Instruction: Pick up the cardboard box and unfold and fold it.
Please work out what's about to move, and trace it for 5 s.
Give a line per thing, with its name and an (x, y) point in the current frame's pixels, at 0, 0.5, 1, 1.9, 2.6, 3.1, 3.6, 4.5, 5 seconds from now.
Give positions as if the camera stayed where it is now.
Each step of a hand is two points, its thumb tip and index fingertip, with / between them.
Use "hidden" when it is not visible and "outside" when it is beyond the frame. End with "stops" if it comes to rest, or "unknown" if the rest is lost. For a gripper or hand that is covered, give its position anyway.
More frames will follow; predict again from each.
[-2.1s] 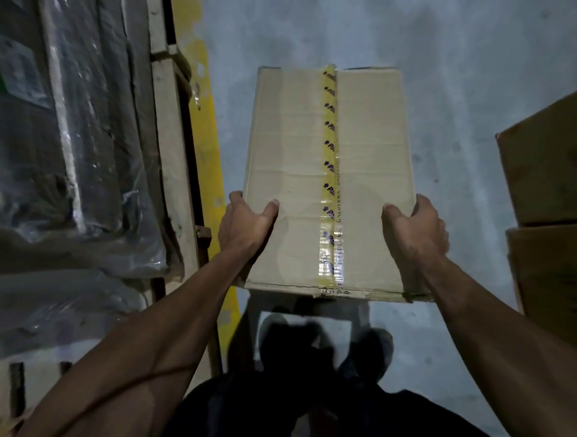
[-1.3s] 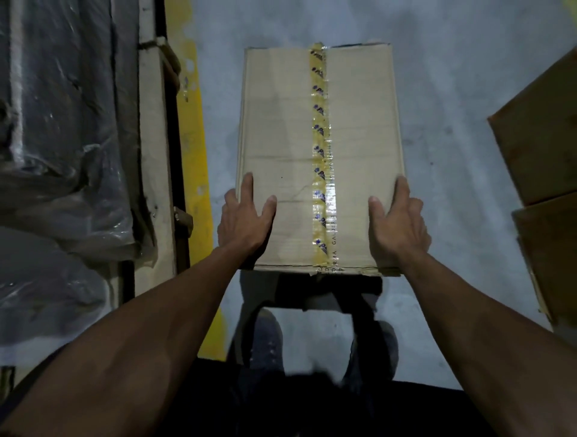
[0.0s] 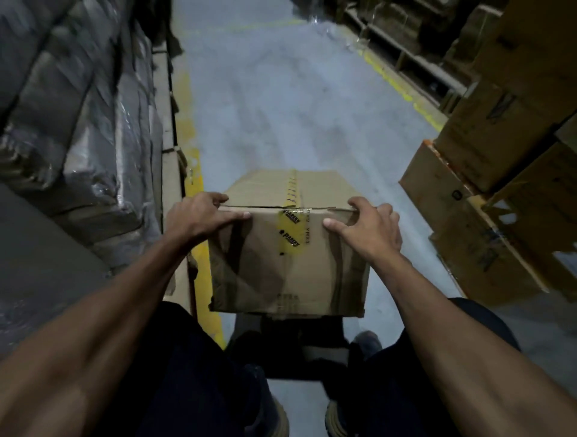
brown cardboard box with yellow tape: (290, 241) (299, 216) (309, 199) (298, 232) (301, 224) (297, 224) (295, 215) (296, 234) (295, 231)
left hand: (255, 214)/(228, 198) (263, 190)/(237, 151) (264, 246)/(251, 179) (251, 189)/(218, 159) (250, 207)/(220, 201) (247, 201)/(222, 214) (253, 168)/(230, 197) (268, 208)/(234, 203) (301, 243)/(295, 241)
right hand: (325, 216)/(350, 199) (351, 179)/(373, 149) (340, 222)/(368, 184) (338, 190)/(363, 160) (338, 227)/(370, 219) (328, 229)/(359, 224) (331, 197)/(361, 202) (317, 220)/(349, 207) (321, 220)/(348, 205)

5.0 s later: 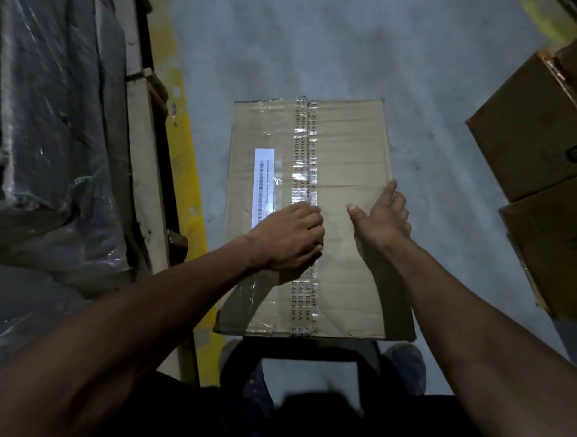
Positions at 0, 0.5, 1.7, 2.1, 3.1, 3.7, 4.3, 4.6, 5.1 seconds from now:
brown cardboard box with yellow tape: (312, 219) (315, 220) (306, 218) (305, 219) (320, 222) (309, 225) (302, 220) (303, 234) (301, 245)
left hand: (320, 245)/(310, 237) (280, 236)/(253, 223) (232, 249)/(223, 252) (231, 253)/(219, 249) (230, 253)/(217, 254) (252, 243)/(232, 217) (288, 246)/(276, 238) (306, 314)/(277, 324) (317, 367)/(300, 334)
right hand: (352, 201)/(398, 178) (354, 204)/(397, 180) (289, 230)/(308, 192) (321, 227)/(322, 182) (438, 245)/(430, 254) (391, 236)/(406, 239) (406, 251)/(397, 247) (391, 270)/(401, 262) (408, 254)/(408, 256)

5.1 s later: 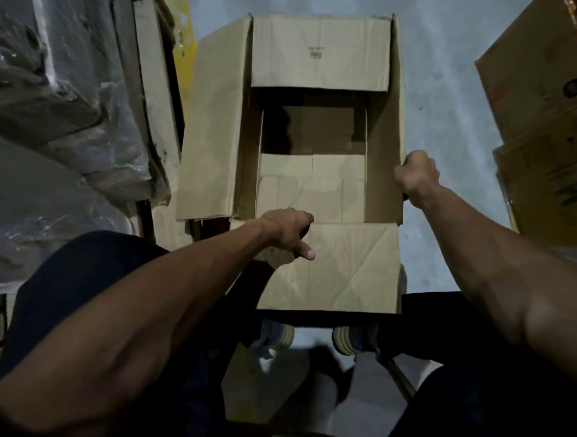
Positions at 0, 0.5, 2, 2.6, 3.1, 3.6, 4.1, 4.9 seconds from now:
brown cardboard box with yellow tape: (307, 158) (301, 148) (296, 145) (302, 133) (303, 127) (300, 143) (310, 149) (339, 104)
left hand: (316, 255)/(302, 234) (304, 250)/(295, 234) (294, 10)/(301, 20) (319, 32)/(310, 25) (303, 60)/(293, 34) (238, 164)/(209, 139) (228, 164)/(224, 162) (213, 132)/(210, 127)
right hand: (402, 170)/(401, 172) (385, 180)/(389, 181) (370, 119)/(381, 111) (371, 120)/(379, 110) (374, 122)/(385, 110) (378, 162)/(388, 159) (395, 162)/(393, 163) (474, 140)/(472, 144)

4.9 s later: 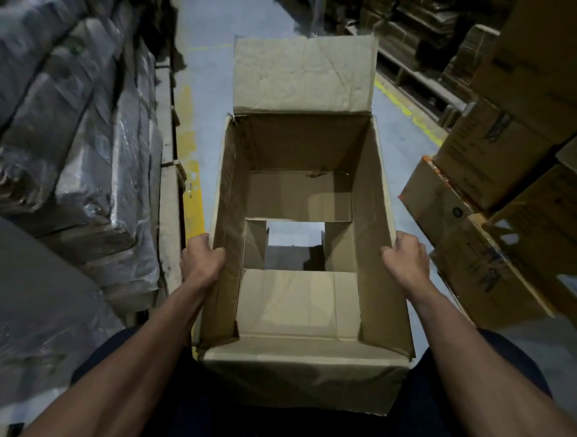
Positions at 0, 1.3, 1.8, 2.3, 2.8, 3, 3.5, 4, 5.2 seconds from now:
brown cardboard box with yellow tape: (302, 230) (303, 226) (311, 224) (331, 214) (360, 227) (372, 230) (380, 240) (367, 237) (305, 121)
left hand: (221, 249)/(220, 246) (334, 317)/(322, 317) (251, 211)/(226, 173) (255, 248)/(248, 214) (302, 292)/(304, 256) (329, 297)/(320, 267) (381, 346)/(340, 287) (353, 329)/(320, 283) (304, 121)/(300, 114)
right hand: (385, 247)/(386, 249) (392, 228)/(393, 225) (395, 226)/(397, 223) (405, 208)/(409, 204) (410, 210)/(414, 206) (418, 213)/(421, 209) (421, 218)/(426, 213) (397, 225)/(402, 220) (365, 218)/(370, 216)

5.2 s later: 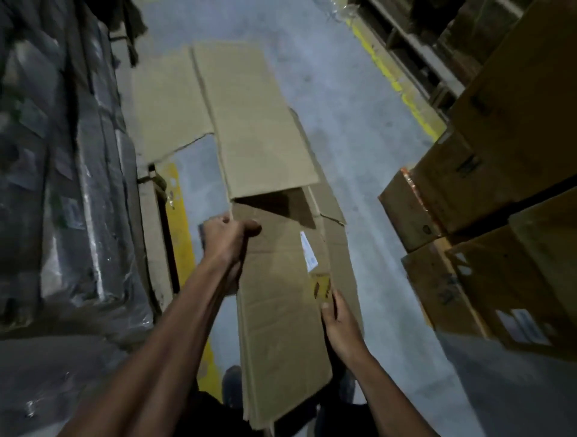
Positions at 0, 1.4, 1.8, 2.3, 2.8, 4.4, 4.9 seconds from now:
brown cardboard box with yellow tape: (266, 212) outside outside (301, 74) (299, 136) (236, 21) outside
left hand: (261, 232)/(257, 227) outside outside (65, 164)/(170, 206) (13, 313)/(128, 262) (214, 12)/(207, 48) unknown
right hand: (324, 301)/(332, 286) (338, 24)/(337, 15) (328, 12)/(338, 22) (346, 50)/(355, 48) (352, 110)/(350, 94) unknown

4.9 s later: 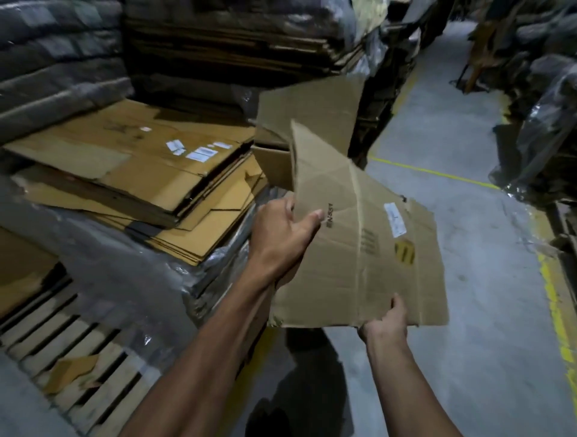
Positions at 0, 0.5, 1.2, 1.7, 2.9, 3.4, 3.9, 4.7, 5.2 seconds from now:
brown cardboard box with yellow tape: (347, 216) (270, 143) (240, 194) (259, 195) (281, 179) (254, 151) (218, 171) (171, 138) (166, 129)
left hand: (323, 209)/(313, 205) (242, 169)/(237, 171) (212, 240)/(215, 243) (201, 206)/(208, 207) (219, 153)/(221, 155) (185, 141)/(190, 142) (153, 188)/(146, 195) (150, 161)/(137, 162) (203, 180)/(188, 159)
right hand: (386, 294)/(383, 301) (331, 229)/(327, 238) (315, 225)/(325, 231) (337, 224)/(344, 230) unknown

